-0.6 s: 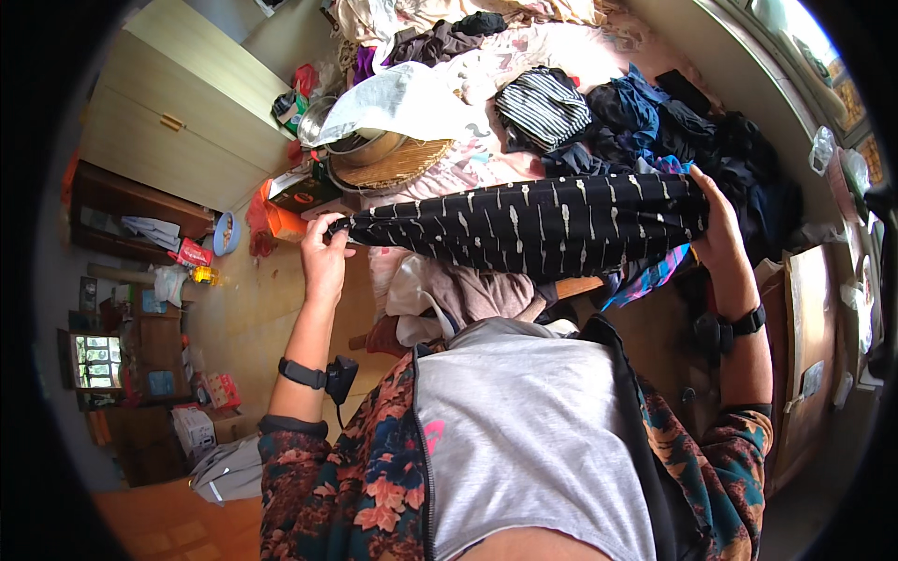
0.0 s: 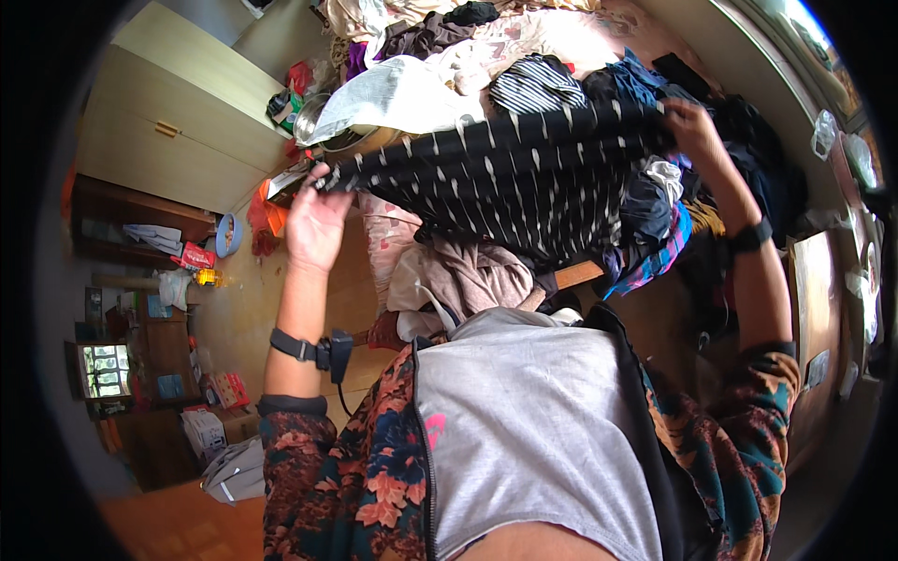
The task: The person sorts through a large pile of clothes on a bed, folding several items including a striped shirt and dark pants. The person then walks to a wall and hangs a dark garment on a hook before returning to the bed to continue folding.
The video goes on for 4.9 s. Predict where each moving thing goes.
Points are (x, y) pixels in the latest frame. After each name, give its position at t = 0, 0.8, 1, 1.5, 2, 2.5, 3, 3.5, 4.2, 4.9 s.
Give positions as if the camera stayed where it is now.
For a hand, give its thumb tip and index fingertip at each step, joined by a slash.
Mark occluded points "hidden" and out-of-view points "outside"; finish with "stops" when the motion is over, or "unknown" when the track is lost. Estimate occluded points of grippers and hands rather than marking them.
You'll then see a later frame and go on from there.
black shirt with white stripes: (516, 180) (547, 254) (549, 269) (538, 261) (538, 254) (545, 248) (546, 247) (546, 247) (544, 238) (519, 269)
left hand: (309, 186)/(323, 165) (440, 332)/(439, 313) (445, 355)/(449, 335) (449, 371)/(450, 349) (462, 374)/(453, 364) (460, 371)/(452, 364) (454, 371)/(450, 365) (454, 370)/(449, 365) (456, 365)/(451, 363) (466, 371)/(461, 369)
right hand: (654, 116)/(650, 103) (668, 332)/(661, 322) (660, 349)/(655, 339) (650, 248)/(650, 243) (625, 185)/(639, 182) (676, 178)/(670, 179) (690, 187)/(688, 191) (704, 201)/(699, 200) (623, 171)/(619, 171) (485, 208)/(482, 207)

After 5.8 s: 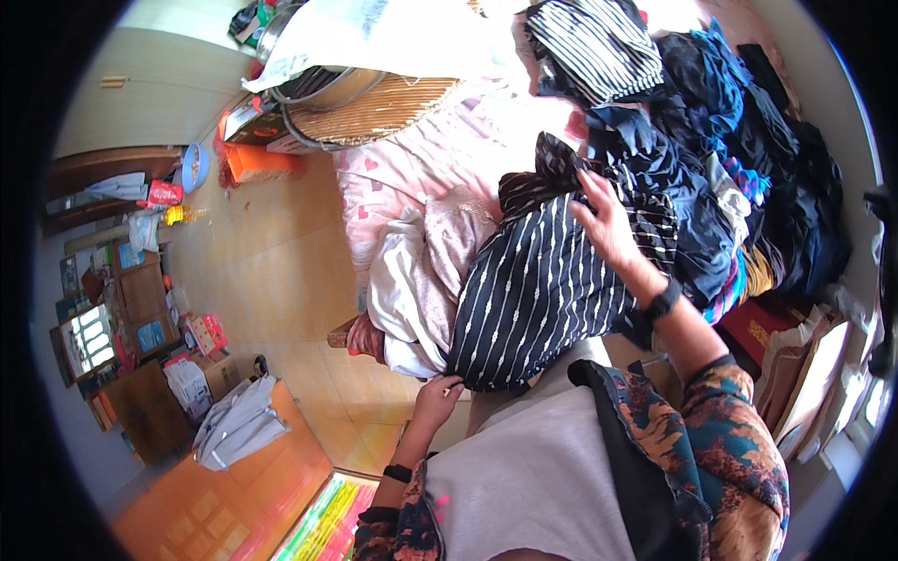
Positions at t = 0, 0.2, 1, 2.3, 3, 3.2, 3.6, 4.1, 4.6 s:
black shirt with white stripes: (550, 278) (558, 276) (560, 285) (578, 308) (609, 237) (611, 238) (608, 239) (640, 275) (617, 305)
left hand: (462, 387)/(459, 379) (460, 388)/(458, 380) (438, 395)/(443, 386) (408, 343)/(412, 332) (491, 251)/(477, 230) (529, 247)/(517, 221) (535, 238)/(521, 232) (484, 337)/(488, 306) (520, 371)/(521, 356)
right hand: (574, 208)/(583, 174) (621, 291)/(633, 267) (611, 339)/(615, 333) (662, 376)/(650, 358) (650, 296)/(673, 289) (644, 302)/(662, 302) (655, 302)/(648, 297) (731, 334)/(730, 321) (696, 325)/(695, 306)

